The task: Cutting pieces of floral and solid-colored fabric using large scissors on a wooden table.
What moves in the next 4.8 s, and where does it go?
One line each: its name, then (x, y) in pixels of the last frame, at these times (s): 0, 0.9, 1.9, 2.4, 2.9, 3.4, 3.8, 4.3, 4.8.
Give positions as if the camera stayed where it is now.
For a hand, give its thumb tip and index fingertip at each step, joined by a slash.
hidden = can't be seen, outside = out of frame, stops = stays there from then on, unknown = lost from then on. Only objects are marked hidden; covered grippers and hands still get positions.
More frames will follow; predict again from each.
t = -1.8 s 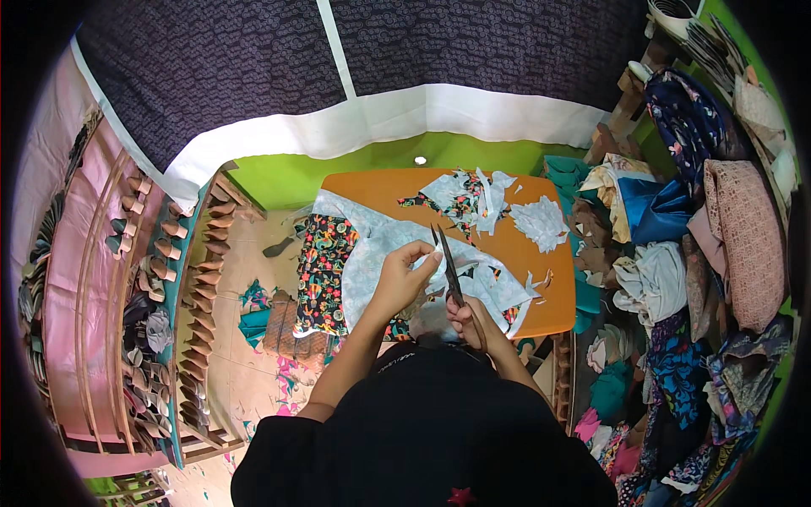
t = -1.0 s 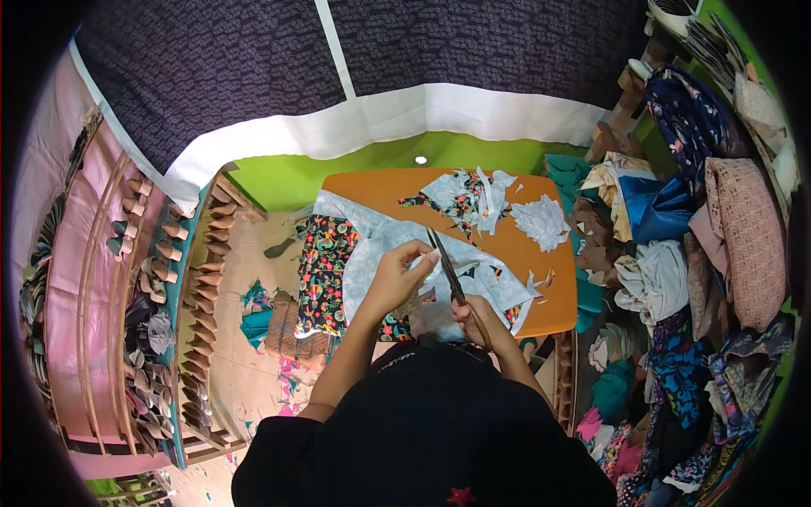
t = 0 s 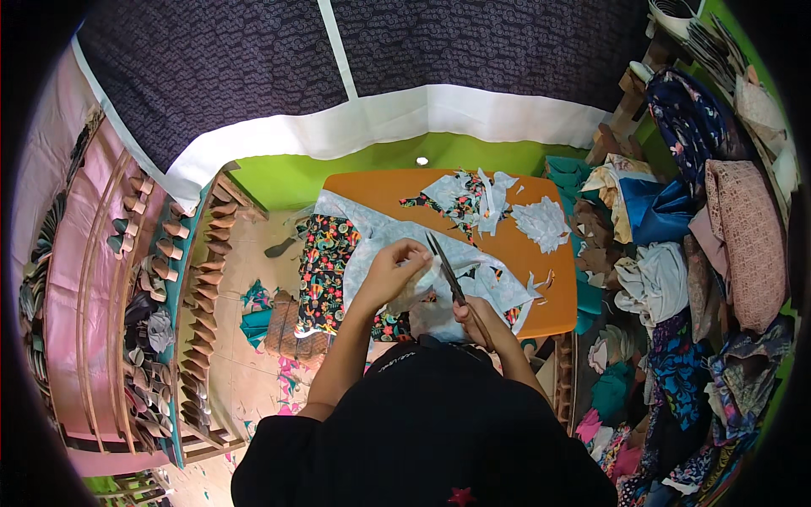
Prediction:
small pale fabric piece: (421, 269) (435, 249) (412, 262) (405, 255) (407, 252) (417, 250) (418, 246) stops
left hand: (427, 257)/(423, 257) (430, 256)/(445, 264) (410, 261)/(410, 267) (416, 256)/(393, 252) (416, 258)/(385, 247) (426, 266)/(391, 244) (429, 268)/(395, 242) (428, 267)/(396, 241) (424, 263)/(393, 240)
right hand: (453, 308)/(459, 318) (478, 295)/(460, 317) (452, 306)/(454, 321) (452, 317)/(449, 324) (452, 316)/(441, 321) (452, 310)/(444, 314) (453, 308)/(445, 312) (455, 309)/(452, 316) (450, 310)/(454, 319)

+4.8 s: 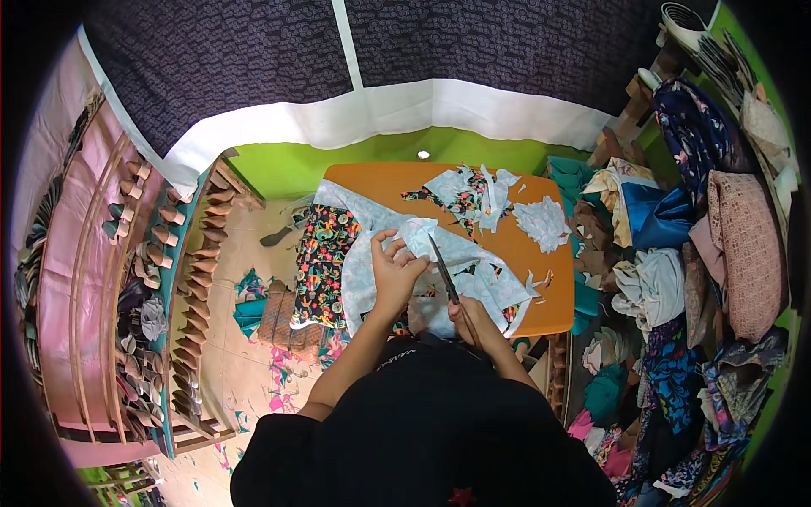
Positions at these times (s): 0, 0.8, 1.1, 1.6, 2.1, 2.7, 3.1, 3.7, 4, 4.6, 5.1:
right hand: (453, 305)/(455, 315) (449, 305)/(452, 313) (447, 304)/(452, 312) (464, 309)/(447, 310) (455, 310)/(450, 311) (446, 301)/(453, 313) (447, 299)/(455, 313) (443, 298)/(450, 307) (446, 300)/(452, 308) (460, 300)/(447, 300) (450, 292)/(452, 300)

